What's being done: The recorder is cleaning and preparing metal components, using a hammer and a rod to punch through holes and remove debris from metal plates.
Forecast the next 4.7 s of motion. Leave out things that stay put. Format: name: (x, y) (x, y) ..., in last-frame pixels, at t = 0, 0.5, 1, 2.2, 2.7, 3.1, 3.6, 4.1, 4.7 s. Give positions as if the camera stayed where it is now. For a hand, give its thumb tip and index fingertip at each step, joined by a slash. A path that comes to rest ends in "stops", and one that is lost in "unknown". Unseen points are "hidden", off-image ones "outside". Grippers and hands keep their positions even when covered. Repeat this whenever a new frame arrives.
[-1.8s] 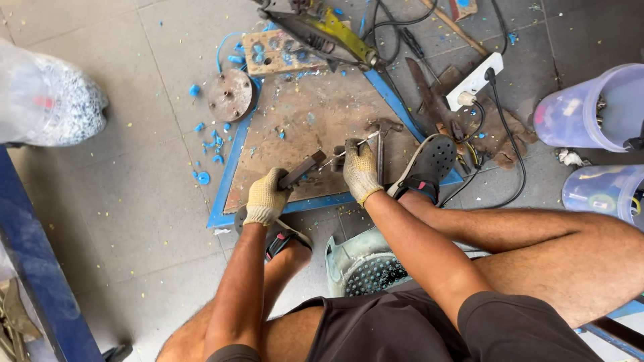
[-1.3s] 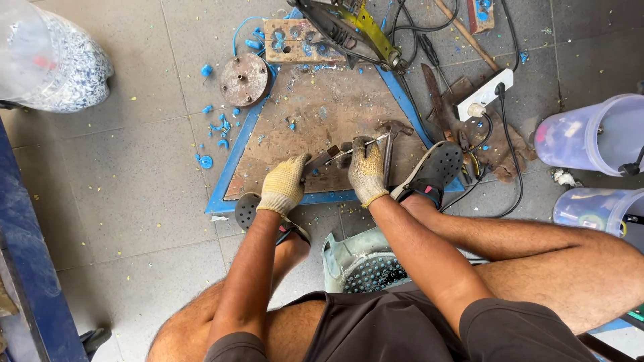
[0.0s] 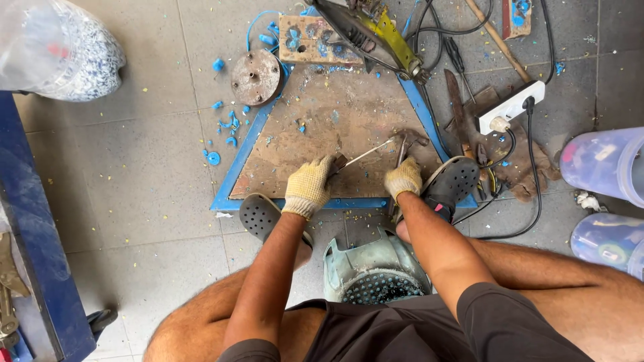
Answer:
thin metal rod: (368, 153) (368, 156) (354, 161) hidden hidden hidden hidden hidden hidden
claw hammer: (404, 151) (413, 171) (379, 183) (373, 184) (383, 181) (365, 187) (384, 180) (368, 191) (366, 192)
left hand: (329, 182)/(330, 157) (333, 180)/(332, 157) (330, 179)/(333, 155) (332, 166)/(325, 153) stops
right hand: (391, 168)/(407, 163) (403, 176)/(396, 178) (383, 178)/(377, 189) (380, 170)/(373, 183) (383, 170)/(375, 183) (377, 168)/(371, 187) (382, 167)/(373, 182) (377, 182)/(369, 193) (371, 178)/(363, 193)

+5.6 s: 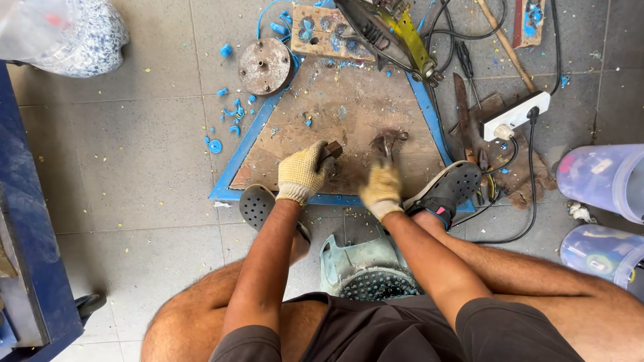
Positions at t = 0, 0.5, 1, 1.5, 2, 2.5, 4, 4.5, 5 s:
dark metal plate: (330, 153) (328, 153) (323, 150) (321, 157) (322, 158) (323, 156) (342, 166) stops
thin metal rod: hidden hidden hidden (325, 154) (326, 157) (327, 151) (356, 172) (349, 171) (351, 166)
claw hammer: (387, 153) (401, 148) stops
left hand: (331, 160)/(323, 144) (331, 162)/(321, 143) (323, 147)/(316, 129) (321, 140)/(319, 132) (325, 154)/(320, 130) (321, 153)/(318, 127) (334, 176)/(340, 155) (343, 176)/(337, 151) (343, 176)/(337, 154)
right hand: (360, 178)/(375, 157) (330, 170)/(331, 158) (331, 168)/(331, 156) (324, 167)/(329, 165) (330, 175)/(336, 166) (336, 172)/(339, 158) (373, 174)/(370, 169) (363, 174)/(366, 170) (362, 164)/(361, 158)

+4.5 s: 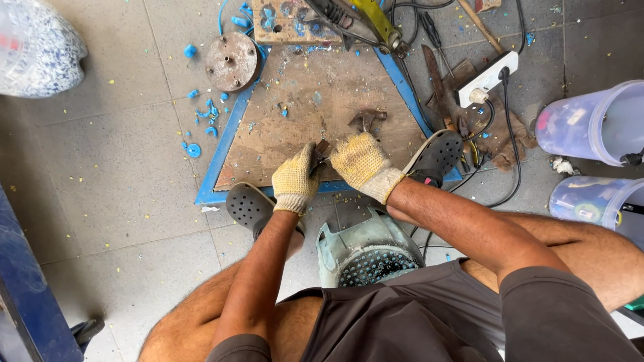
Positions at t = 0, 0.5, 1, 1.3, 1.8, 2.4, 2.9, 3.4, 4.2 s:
thin metal rod: (327, 161) (328, 156) (330, 151) (350, 137) (353, 137) (357, 143) (355, 142) (349, 144) (364, 144)
claw hammer: (367, 125) (367, 125) (367, 125) (367, 125) (385, 134) (341, 174) (374, 174) (412, 126) (384, 131)
right hand: (341, 162)/(343, 158) (338, 152)/(336, 146) (343, 145)/(341, 136) (375, 141)/(391, 132) (386, 147)/(393, 146) (372, 182)/(376, 161) (372, 178)/(379, 161) (397, 134)/(408, 136) (358, 133)/(354, 137)

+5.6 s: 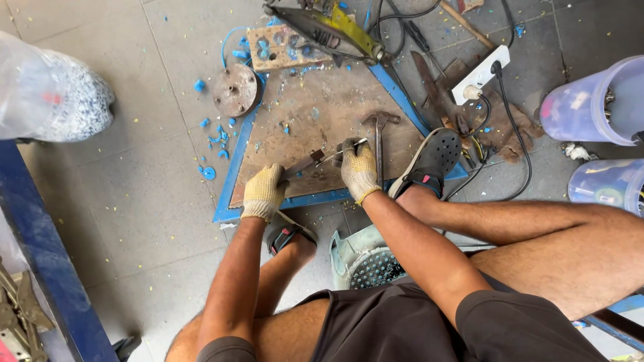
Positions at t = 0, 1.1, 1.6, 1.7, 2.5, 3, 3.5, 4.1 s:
dark metal plate: (302, 165) (312, 161) (300, 161) (296, 162) (292, 166) (298, 152) (309, 159) (306, 156)
thin metal rod: (344, 150) (344, 148) (334, 141) (330, 139) (325, 144) (327, 133) (340, 143) (338, 139)
claw hammer: (379, 139) (379, 139) (379, 139) (379, 139) (364, 145) (354, 148) (336, 148) (375, 145)
left hand: (286, 184)/(281, 174) (310, 167)/(309, 153) (299, 169)/(296, 158) (298, 166)/(293, 159) (300, 168)/(293, 161) (301, 153)/(297, 149) (313, 162)/(306, 158) (312, 159)/(302, 151)
right hand: (346, 142)/(346, 143) (348, 137)/(343, 139) (330, 139)/(340, 129) (333, 157)/(341, 144) (270, 134)/(267, 118) (344, 165)/(347, 133) (336, 160)/(339, 151) (372, 165)/(381, 157)

